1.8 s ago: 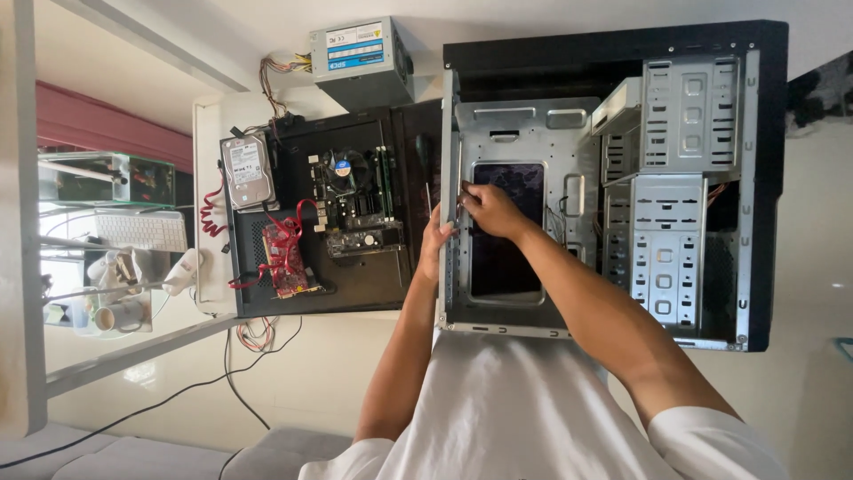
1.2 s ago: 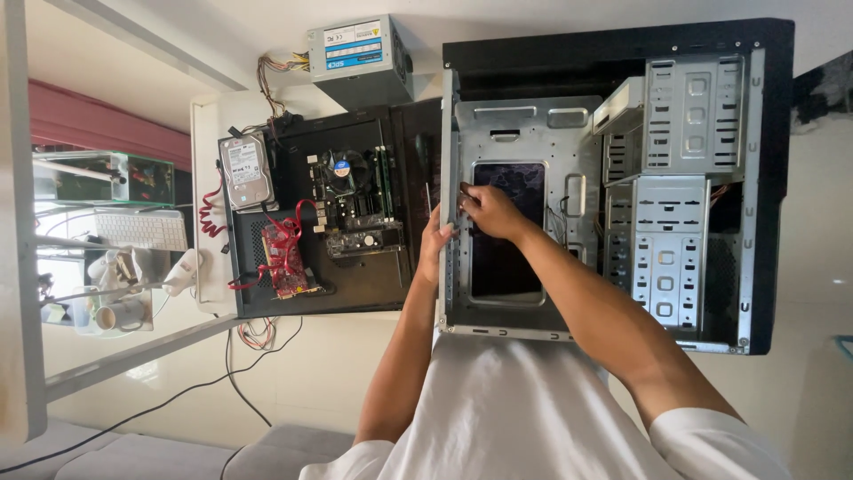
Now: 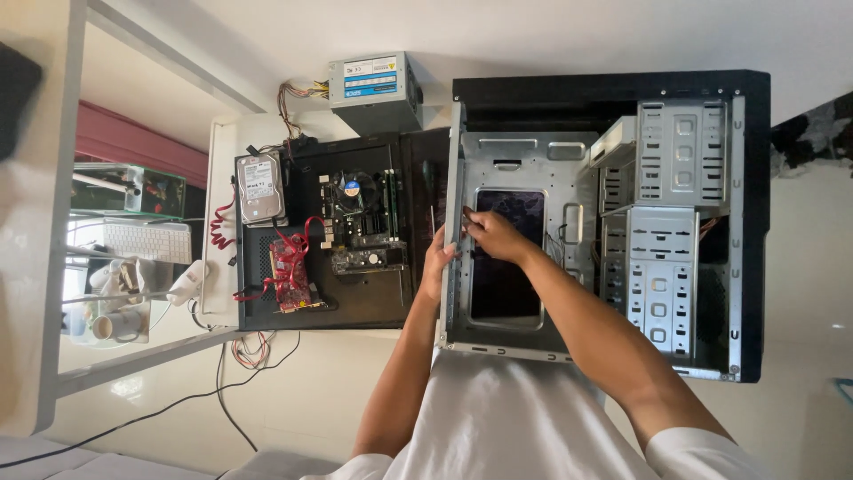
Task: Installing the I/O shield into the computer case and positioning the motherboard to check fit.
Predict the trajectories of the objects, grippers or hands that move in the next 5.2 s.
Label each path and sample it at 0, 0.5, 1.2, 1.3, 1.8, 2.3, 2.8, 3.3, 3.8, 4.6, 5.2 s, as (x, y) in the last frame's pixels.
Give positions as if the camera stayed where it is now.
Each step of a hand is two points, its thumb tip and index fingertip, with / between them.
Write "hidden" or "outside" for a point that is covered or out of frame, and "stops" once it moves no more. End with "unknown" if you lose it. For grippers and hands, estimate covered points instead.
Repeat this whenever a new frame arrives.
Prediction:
thin metal I/O shield: (465, 227) (463, 227) (467, 243) (465, 244) (464, 242) (465, 242) (464, 247) (464, 247) (462, 250) (462, 251) (463, 261)
right hand: (460, 225)/(457, 226) (459, 230)/(453, 215) (469, 235)/(466, 232) (465, 241)/(462, 239) (459, 244)/(465, 247) (464, 249)/(465, 251) (464, 255)/(459, 258) (462, 254)/(465, 255) (461, 256)/(463, 260) (463, 257)/(464, 260) (463, 281)/(452, 242)

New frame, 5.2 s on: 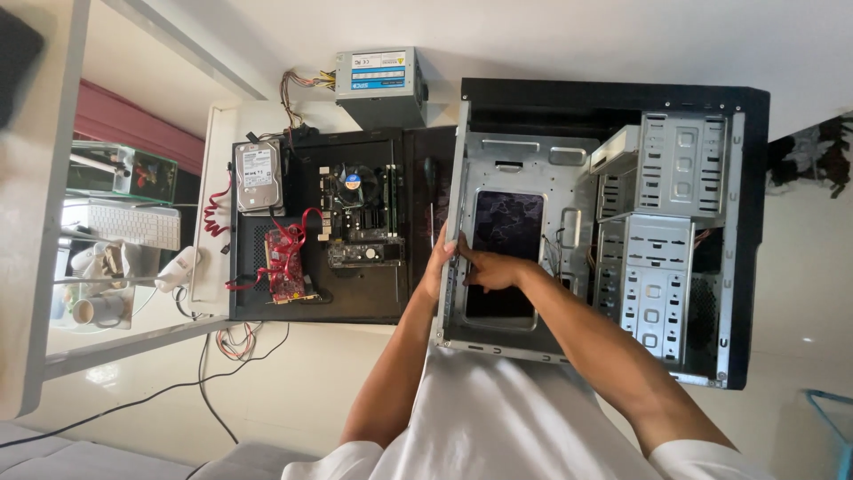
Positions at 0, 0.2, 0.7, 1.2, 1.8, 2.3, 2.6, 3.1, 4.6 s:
thin metal I/O shield: (465, 260) (463, 257) (472, 237) (476, 197) (473, 190) (472, 192) (474, 199) (473, 200) (469, 236)
left hand: (455, 239)/(455, 211) (454, 239)/(453, 210) (454, 240)/(450, 208) (465, 178)/(460, 157) (463, 187)/(474, 177) (467, 181)/(473, 163) (466, 185)/(477, 174) (464, 185)/(471, 185) (463, 211)/(455, 185)
right hand: (463, 280)/(453, 240) (462, 272)/(453, 242) (474, 230)/(466, 221) (473, 213)/(476, 167) (479, 206)/(465, 163) (487, 192)/(485, 165) (481, 209)/(477, 174) (478, 219)/(474, 175) (479, 273)/(469, 226)

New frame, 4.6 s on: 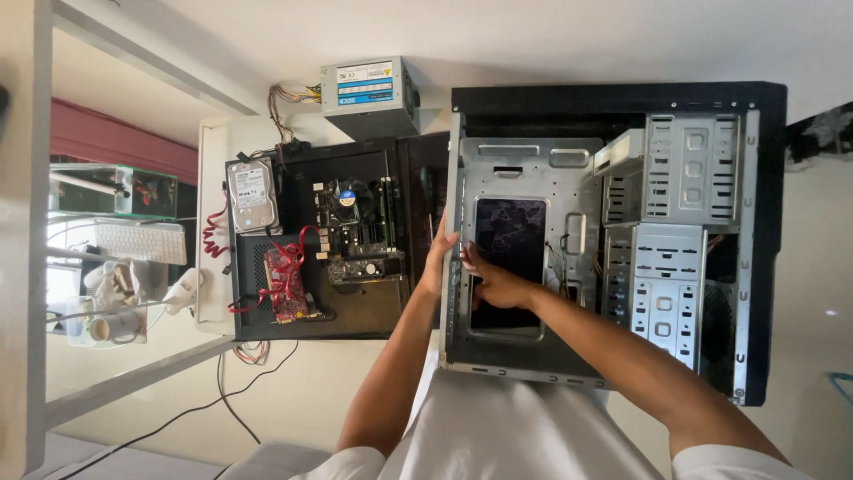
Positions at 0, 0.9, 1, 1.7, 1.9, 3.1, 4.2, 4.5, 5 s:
left hand: (457, 232)/(449, 201) (460, 232)/(451, 199) (459, 234)/(450, 201) (451, 230)/(473, 228) (459, 234)/(449, 197) stops
right hand: (478, 290)/(467, 240) (459, 289)/(449, 267) (463, 289)/(451, 263) (475, 290)/(461, 246) (470, 292)/(458, 247) (467, 272)/(459, 263) (475, 269)/(464, 267) (465, 295)/(453, 267) (466, 291)/(456, 269)

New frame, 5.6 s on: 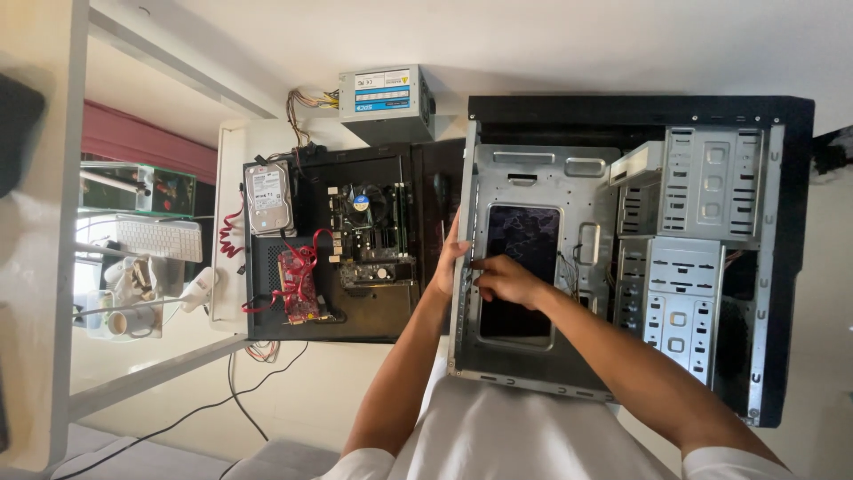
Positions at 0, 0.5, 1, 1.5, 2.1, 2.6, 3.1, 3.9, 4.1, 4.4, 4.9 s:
thin metal I/O shield: (472, 267) (471, 260) (482, 206) (482, 208) (483, 212) (481, 214) (483, 219) (481, 235) (483, 233) (482, 237) (478, 239)
left hand: (470, 242)/(464, 202) (468, 243)/(461, 203) (479, 200)/(473, 164) (475, 206)/(483, 169) (480, 207)/(475, 166) (478, 209)/(471, 167) (485, 209)/(477, 162) (482, 202)/(472, 158) (482, 209)/(474, 164) (488, 205)/(477, 157) (487, 203)/(477, 156)
right hand: (471, 282)/(462, 282) (480, 262)/(474, 266) (483, 219)/(486, 172) (485, 215)/(475, 176) (487, 218)/(476, 183) (488, 218)/(478, 187) (494, 235)/(480, 190) (493, 257)/(483, 211) (495, 261)/(486, 216) (493, 270)/(484, 223) (489, 278)/(478, 223)

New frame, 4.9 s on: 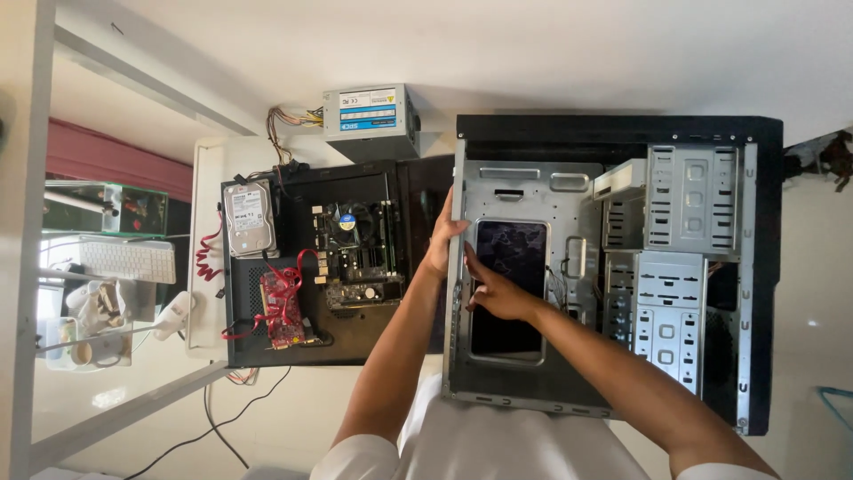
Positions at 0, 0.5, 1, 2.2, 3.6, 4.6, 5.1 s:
thin metal I/O shield: (465, 257) (467, 261) (466, 271) (463, 283) (466, 266) stops
left hand: (474, 222)/(463, 175) (473, 221)/(463, 175) (452, 237)/(449, 203) (451, 248)/(448, 211) (456, 240)/(450, 204) stops
right hand: (477, 296)/(464, 240) (472, 289)/(457, 253) (480, 316)/(464, 257) (468, 321)/(452, 288) (472, 289)/(466, 234) (464, 298)/(449, 259) (468, 315)/(453, 268)

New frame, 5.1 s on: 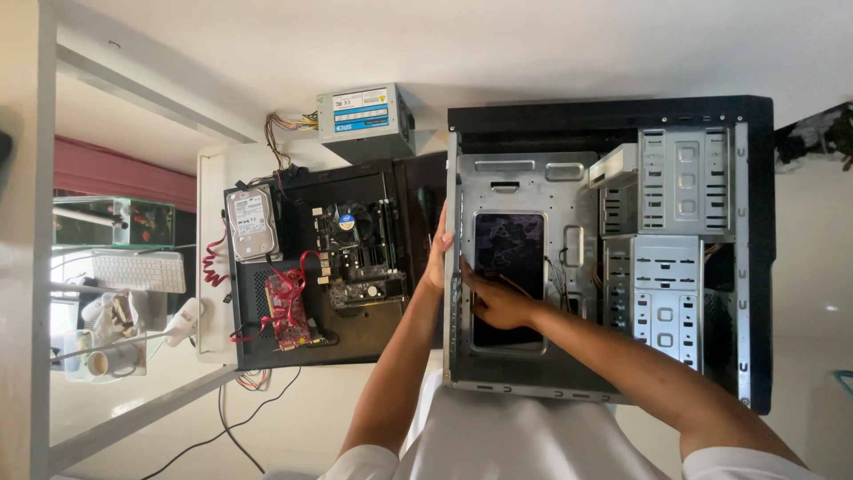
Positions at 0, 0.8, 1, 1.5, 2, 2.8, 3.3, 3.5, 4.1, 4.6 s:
thin metal I/O shield: (464, 261) (462, 265) (464, 264) (461, 263) (463, 264) (464, 257) (463, 219) (463, 217) (470, 221) (613, 249)
left hand: (454, 233)/(451, 195) (452, 232)/(448, 193) (456, 233)/(454, 193) (456, 233)/(455, 196) (454, 233)/(454, 195) (451, 237)/(449, 199) (451, 236)/(450, 196) (451, 233)/(450, 193) (448, 231)/(445, 199) (460, 306)/(435, 273)
right hand: (470, 305)/(453, 260) (473, 306)/(455, 276) (468, 300)/(449, 280) (465, 292)/(449, 285) (467, 292)/(457, 294) (475, 270)/(461, 262) (470, 232)/(459, 188) (470, 225)/(456, 191) (481, 215)/(468, 207) (633, 223)/(621, 230)

